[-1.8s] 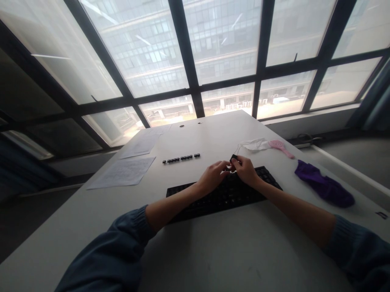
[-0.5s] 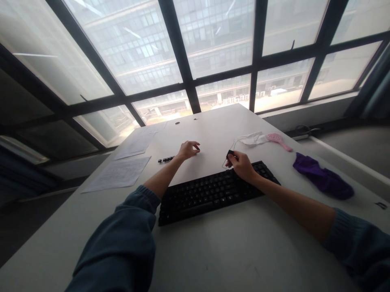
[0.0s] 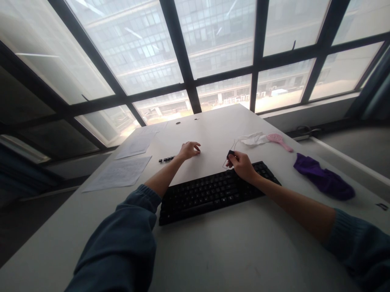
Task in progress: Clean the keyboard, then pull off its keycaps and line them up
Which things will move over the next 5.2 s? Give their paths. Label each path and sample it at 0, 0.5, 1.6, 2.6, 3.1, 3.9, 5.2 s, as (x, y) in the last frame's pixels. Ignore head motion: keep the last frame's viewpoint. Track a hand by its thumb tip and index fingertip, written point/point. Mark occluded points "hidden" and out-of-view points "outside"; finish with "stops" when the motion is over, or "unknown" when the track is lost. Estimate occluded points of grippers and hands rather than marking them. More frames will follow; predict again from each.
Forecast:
wire keycap puller with black handle: (231, 154) (232, 153) (228, 159) (233, 157) (235, 155) (235, 154) (240, 152)
black keycap: hidden hidden hidden hidden (230, 166) (203, 150) hidden
left hand: (199, 152)/(201, 147) (198, 145)/(199, 141) (224, 169)/(229, 171) (230, 170)/(231, 170) (230, 169)/(232, 167) (204, 150)/(205, 148) (221, 158)/(223, 157)
right hand: (228, 154)/(228, 161) (229, 154)/(229, 159) (229, 161)/(231, 167) (231, 160)/(231, 165) (232, 155)/(232, 162) (232, 153)/(233, 160) (238, 153)/(238, 159)

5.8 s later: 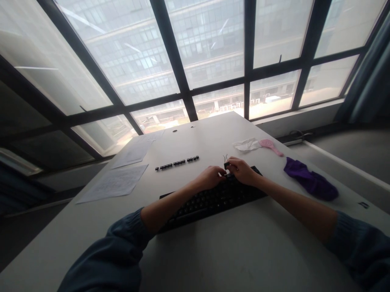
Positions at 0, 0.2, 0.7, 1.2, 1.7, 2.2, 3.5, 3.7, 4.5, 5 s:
wire keycap puller with black handle: (227, 165) (226, 165) (228, 165) (231, 162) (233, 159) (234, 158) (232, 161) (230, 164) (233, 164) (236, 160)
black keycap: hidden hidden hidden hidden (227, 171) (204, 153) stops
left hand: (224, 178)/(228, 178) (224, 178)/(228, 178) (229, 177)/(229, 177) (228, 176)/(229, 173) (226, 175)/(229, 171) (205, 154)/(207, 152) (219, 163)/(220, 159) (228, 174)/(230, 171) (234, 176)/(233, 176) (233, 173)/(234, 168)
right hand: (228, 166)/(231, 172) (227, 166)/(230, 172) (229, 167)/(232, 172) (230, 164)/(231, 169) (231, 161)/(232, 167) (231, 158)/(232, 164) (232, 163)/(235, 168) (231, 165)/(234, 170) (234, 166)/(237, 171) (235, 161)/(235, 166)

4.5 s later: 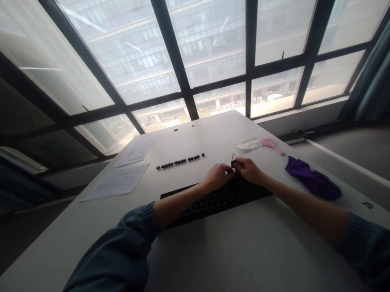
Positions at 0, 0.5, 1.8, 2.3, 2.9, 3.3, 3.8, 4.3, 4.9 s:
wire keycap puller with black handle: (233, 163) (237, 159) (240, 155) (243, 152) (235, 161) (236, 162) (241, 157) stops
black keycap: hidden (233, 169) (207, 153) stops
black keycap: hidden hidden hidden hidden hidden hidden (239, 166) (236, 166) (212, 149)
left hand: (235, 175)/(234, 175) (233, 172)/(234, 167) (207, 154)/(208, 150) (203, 146)/(203, 141) (231, 171)/(235, 171) (237, 174)/(238, 174) (238, 169)/(239, 169) (237, 169)/(237, 164) (215, 152)/(216, 146)
right hand: (235, 165)/(238, 170) (236, 160)/(236, 165) (236, 154)/(238, 162) (241, 152)/(240, 157) (237, 163)/(239, 168) (238, 164)/(240, 169) (241, 158)/(240, 163) stops

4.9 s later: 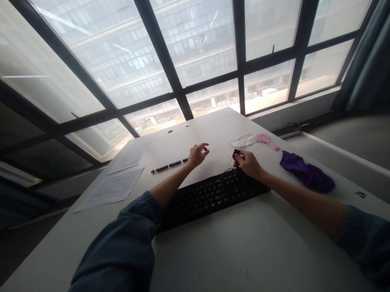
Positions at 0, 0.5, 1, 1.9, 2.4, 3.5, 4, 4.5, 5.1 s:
left hand: (209, 152)/(210, 146) (205, 152)/(205, 147) (202, 155)/(200, 146) (201, 157)/(199, 146) (202, 156)/(200, 146) (147, 204)/(153, 200) (149, 204)/(156, 198) (154, 206)/(158, 199) (156, 209)/(157, 202)
right hand: (234, 154)/(235, 161) (234, 155)/(235, 161) (233, 155)/(235, 161) (233, 155)/(235, 161) (233, 155)/(235, 162) (233, 158)/(235, 164) (231, 159)/(232, 162) (232, 158)/(232, 160) (237, 148)/(237, 151)

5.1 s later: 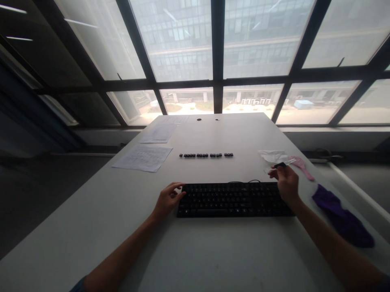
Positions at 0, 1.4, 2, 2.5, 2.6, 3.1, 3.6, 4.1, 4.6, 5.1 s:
wire keycap puller with black handle: (279, 166) (203, 177) (203, 178) (203, 177) (203, 178) (203, 177) (202, 176) (191, 174) (186, 180) (188, 181)
black keycap: hidden (180, 185) (173, 161) (178, 158) stops
left hand: (185, 192)/(185, 185) (184, 189)/(185, 185) (176, 162)/(175, 159) (181, 160)/(177, 154) (180, 160)/(177, 154) (180, 160)/(177, 154) (174, 158)/(174, 154) (182, 182)/(186, 180) (180, 184)/(186, 182) (189, 192)/(191, 187)
right hand: (276, 166)/(272, 167) (201, 177)/(200, 182) (201, 177)/(200, 184) (201, 178)/(199, 184) (201, 178)/(199, 184) (201, 177)/(200, 183) (200, 179)/(199, 183) (191, 175)/(191, 183) (188, 181)/(189, 187) (189, 182)/(187, 187)

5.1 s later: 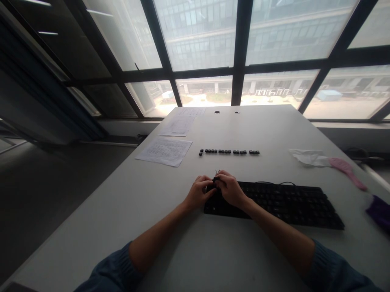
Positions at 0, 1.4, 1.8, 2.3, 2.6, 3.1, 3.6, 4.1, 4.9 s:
wire keycap puller with black handle: (216, 179) (214, 181) (217, 178) (217, 178) (222, 172) stops
black keycap: hidden hidden hidden hidden (215, 181) (208, 174) (204, 155) stops
left hand: (215, 190)/(217, 185) (216, 187)/(216, 187) (216, 188)/(217, 186) (215, 186)/(215, 180) (214, 186)/(216, 177) (208, 176)/(211, 173) (206, 157)/(207, 155) (205, 156)/(202, 149) (204, 156)/(204, 152)
right hand: (217, 180)/(215, 186) (215, 182)/(214, 188) (218, 179)/(217, 184) (218, 179)/(217, 184) (221, 173)/(222, 180) (223, 170)/(223, 176) (222, 171)/(222, 177) stops

